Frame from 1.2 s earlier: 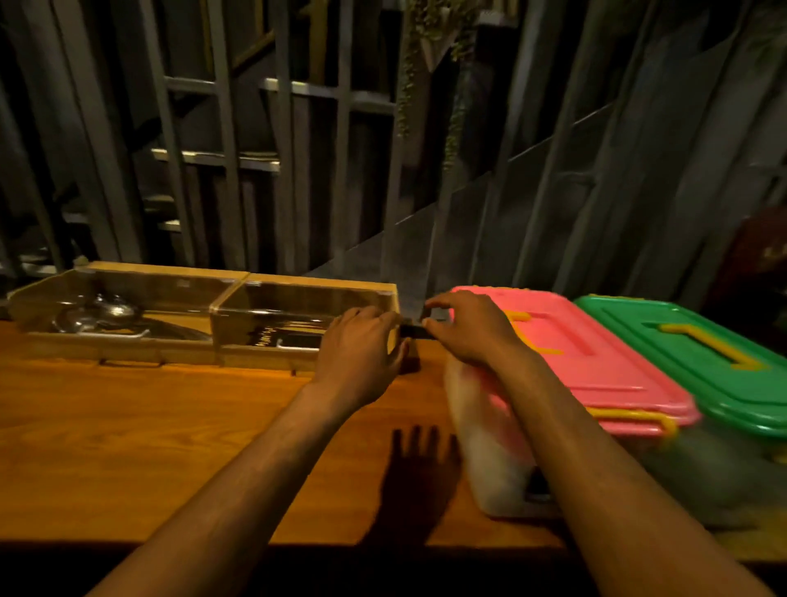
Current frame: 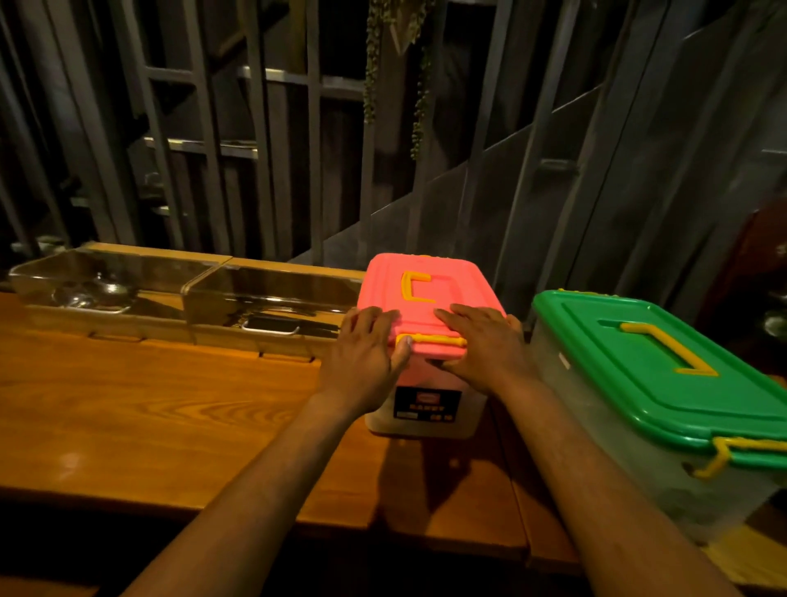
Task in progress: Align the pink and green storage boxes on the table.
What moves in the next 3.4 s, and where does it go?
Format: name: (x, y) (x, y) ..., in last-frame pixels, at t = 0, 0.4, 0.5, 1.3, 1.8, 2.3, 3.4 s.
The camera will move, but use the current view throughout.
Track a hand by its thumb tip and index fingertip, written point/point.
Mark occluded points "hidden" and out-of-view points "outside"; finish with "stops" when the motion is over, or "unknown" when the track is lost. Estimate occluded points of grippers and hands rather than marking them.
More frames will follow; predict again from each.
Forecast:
storage box with pink lid: (428, 341) (420, 321) stops
storage box with green lid: (664, 406) (664, 406) (664, 406) (664, 406) (618, 403) (595, 396) (535, 336)
left hand: (407, 336)/(394, 312) (398, 312)/(387, 294) (398, 309)/(387, 292) (463, 339)/(455, 314) (744, 441)/(687, 403) (716, 451)/(644, 392) (567, 340)/(538, 312)
right hand: (429, 357)/(436, 306) (418, 330)/(430, 286) (417, 327)/(429, 283) (473, 339)/(475, 308) (755, 421)/(735, 392) (761, 471)/(707, 382) (591, 350)/(586, 308)

